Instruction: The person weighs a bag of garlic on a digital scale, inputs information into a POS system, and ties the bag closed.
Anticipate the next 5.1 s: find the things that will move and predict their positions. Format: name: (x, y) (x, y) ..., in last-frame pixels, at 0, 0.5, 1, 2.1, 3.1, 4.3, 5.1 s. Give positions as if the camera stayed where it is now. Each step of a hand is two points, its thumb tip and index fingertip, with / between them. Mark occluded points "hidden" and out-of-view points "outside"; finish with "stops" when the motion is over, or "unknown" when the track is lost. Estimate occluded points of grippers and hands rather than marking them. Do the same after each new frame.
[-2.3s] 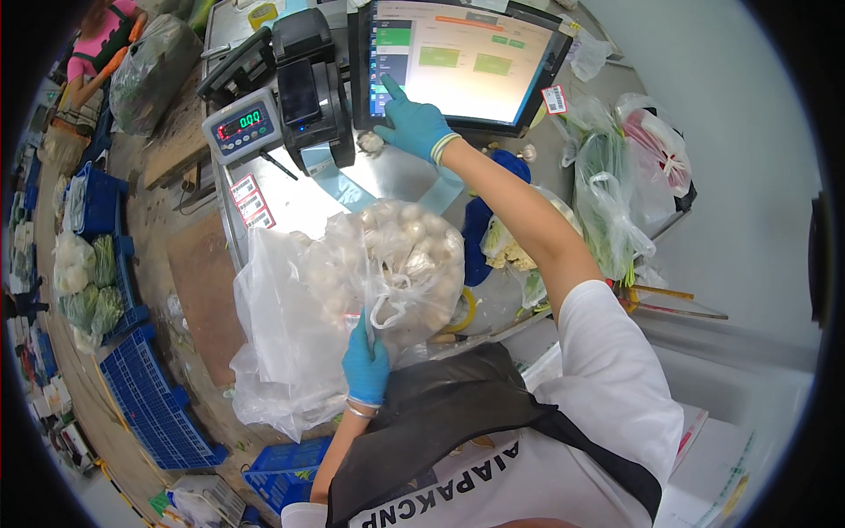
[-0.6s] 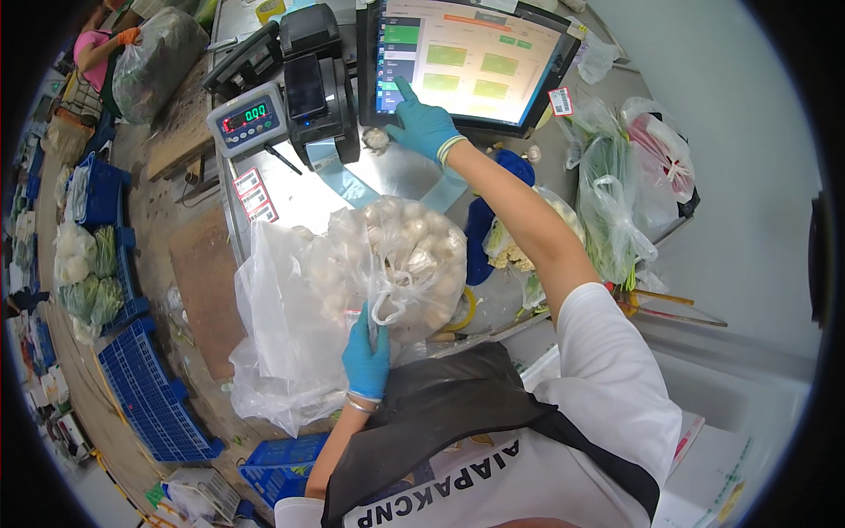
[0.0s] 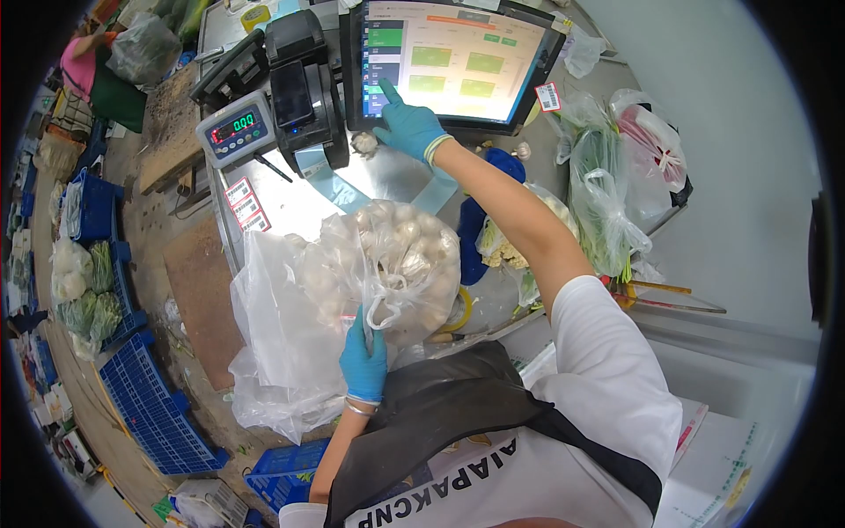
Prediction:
clear bag of garlic bulbs: (389, 264) (389, 264) (389, 264) (390, 266) (353, 327) (383, 361) (356, 327)
clear plastic bag with red label: (385, 275) (384, 274) (385, 273) (388, 272) (350, 328) (370, 334) (331, 319)
left hand: (377, 331)/(361, 308) (377, 331)/(360, 309) (376, 331)/(359, 309) (372, 330)/(358, 312) (397, 356)/(401, 349) (340, 364)/(334, 365) (330, 345)/(325, 343)
right hand: (378, 134)/(392, 115) (437, 140)/(444, 130) (431, 138)/(445, 130) (435, 229)/(438, 216) (383, 305)/(370, 274) (409, 308)/(413, 303) (391, 297)/(381, 255)

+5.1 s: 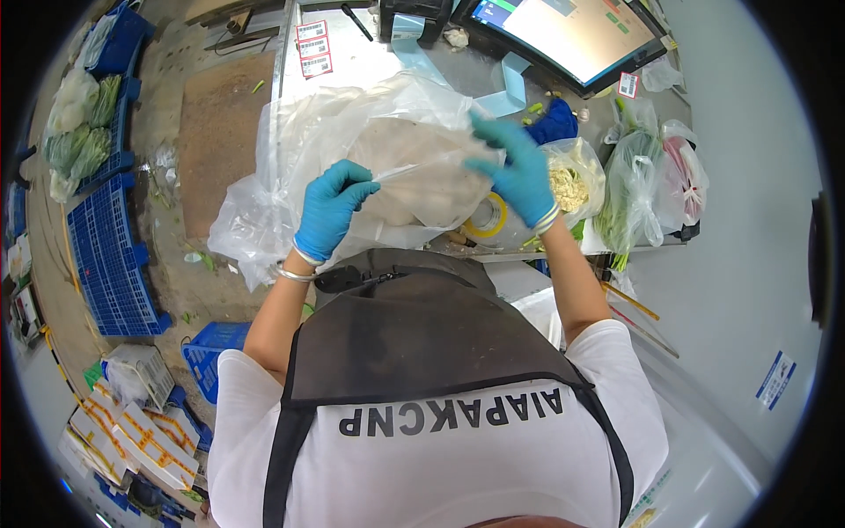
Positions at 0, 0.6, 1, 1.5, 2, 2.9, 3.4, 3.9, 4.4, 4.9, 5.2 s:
clear bag of garlic bulbs: (420, 174) (410, 172) (426, 188) (407, 190) (392, 200) (394, 168) (407, 165) (415, 165) (386, 155) (130, 207) (164, 186)
clear plastic bag with red label: (407, 152) (413, 145) (436, 161) (416, 161) (464, 179) (571, 206) (684, 167) (639, 366) hidden hidden hidden
left hand: (375, 188)/(370, 185) (358, 189)/(360, 190) (343, 171)/(355, 169) (322, 156)/(336, 158) (306, 148)/(315, 145) (307, 132)/(318, 131) (312, 154)/(324, 156) (325, 187)/(340, 184) (227, 154)/(244, 164) (26, 288)/(27, 245) (108, 219)/(117, 210)
right hand: (463, 161)/(470, 120) (441, 145)/(449, 151) (446, 132)/(455, 139) (455, 122)/(459, 143) (553, 70)/(524, 85) (696, 176)/(679, 152) (727, 263)/(737, 261) (572, 191)/(572, 174) (512, 83)/(514, 95) (112, 76)/(101, 87) (178, 121)/(176, 118)

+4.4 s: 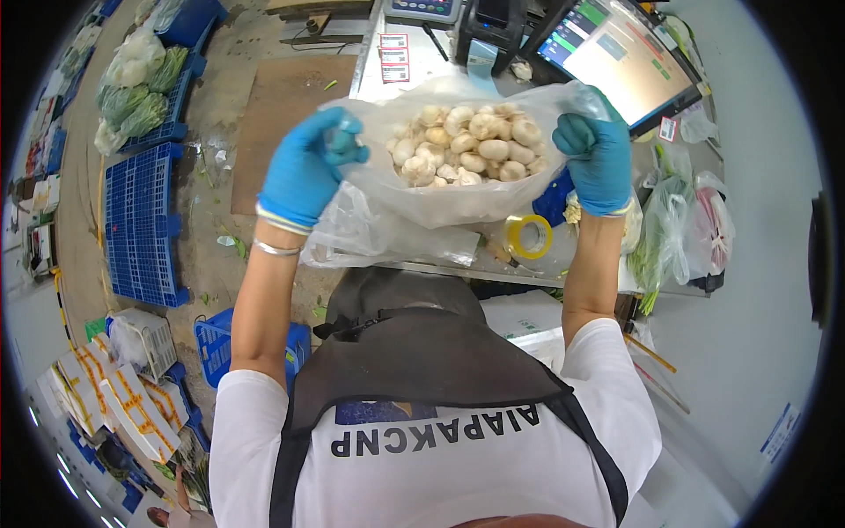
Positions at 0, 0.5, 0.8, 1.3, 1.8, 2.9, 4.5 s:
clear bag of garlic bulbs: (462, 152) (213, 124) (229, 146) (266, 151) stops
stack of empty clear plastic bags: (376, 224) (376, 224) (376, 224) (376, 224) (390, 185) (498, 193) (496, 172)
left hand: (332, 109)/(346, 121) (73, 166)/(93, 125) (169, 158)/(181, 152) (221, 169)/(223, 167) (310, 201)/(283, 182) (461, 268)/(477, 234) (400, 459)/(399, 458)
right hand: (579, 98)/(581, 107) outside (269, 84)/(266, 81) (283, 146)/(304, 98) (428, 197)/(421, 189) (356, 415)/(368, 418) (353, 490)/(347, 485)

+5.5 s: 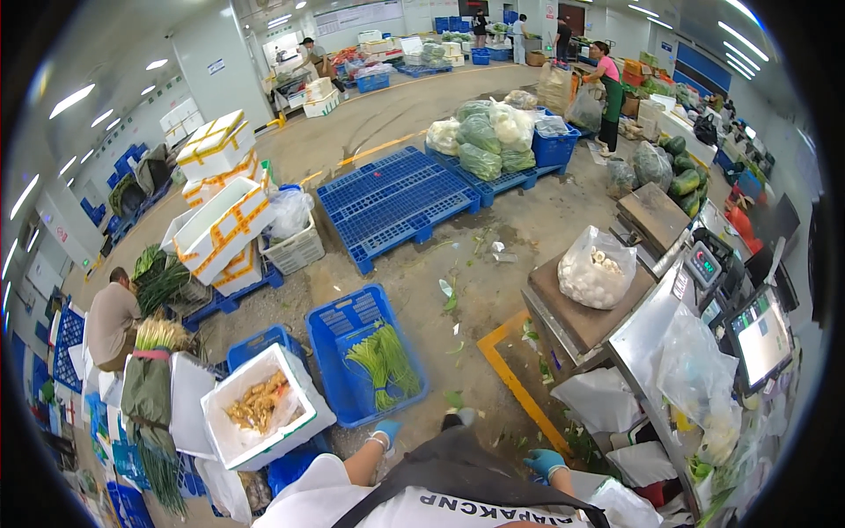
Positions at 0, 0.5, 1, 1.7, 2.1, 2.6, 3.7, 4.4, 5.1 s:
left hand: (398, 429)/(400, 428) (411, 387)/(411, 386) (575, 328)/(575, 327) (623, 377)/(619, 367) (631, 376)/(630, 363) (625, 374)/(628, 362) (621, 373)/(626, 359) stops
right hand: (523, 461)/(530, 454) (564, 393)/(570, 387) (670, 415)/(671, 416) (724, 351)/(718, 348) (726, 341)/(720, 339) (748, 308)/(749, 318) (749, 306)/(748, 315) (760, 288)/(759, 297) (753, 303)/(752, 314)

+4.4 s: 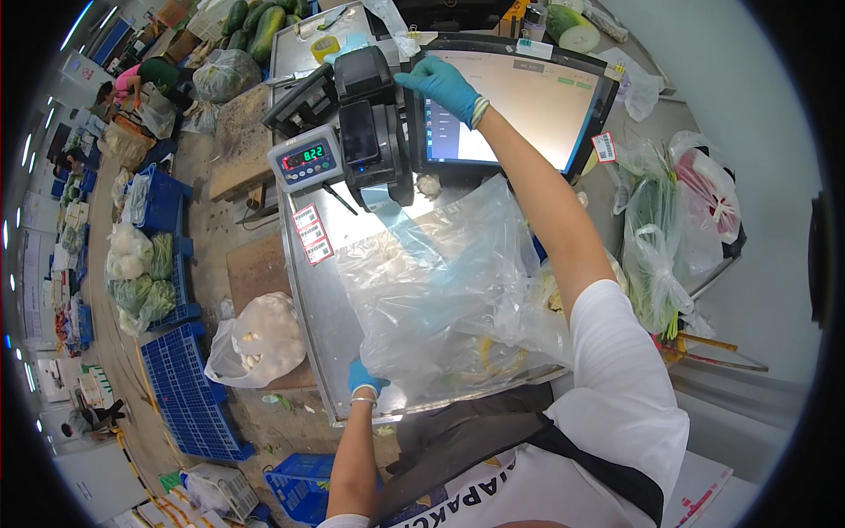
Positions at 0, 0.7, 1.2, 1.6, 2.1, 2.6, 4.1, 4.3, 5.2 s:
right hand: (396, 82)/(416, 89) (417, 112)/(436, 118) (428, 150)/(447, 150) (439, 141)/(457, 144) (435, 107)/(450, 113) (543, 107)/(553, 117) (457, 179)/(469, 181) (454, 179)/(466, 182) (453, 179)/(462, 180)

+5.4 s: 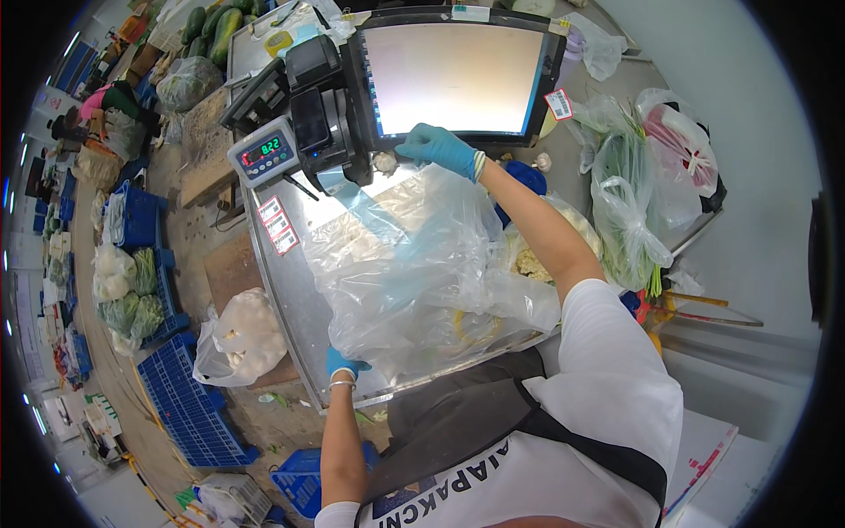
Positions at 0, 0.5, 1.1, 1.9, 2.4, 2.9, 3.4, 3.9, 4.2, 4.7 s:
right hand: (399, 151)/(410, 152) (397, 149)/(409, 150) (399, 148)/(409, 149) (376, 132)/(395, 129) (380, 154)/(399, 146) (388, 125)/(410, 117) (383, 148)/(401, 140) (383, 137)/(401, 130) (380, 144)/(401, 139) (349, 105)/(367, 98)

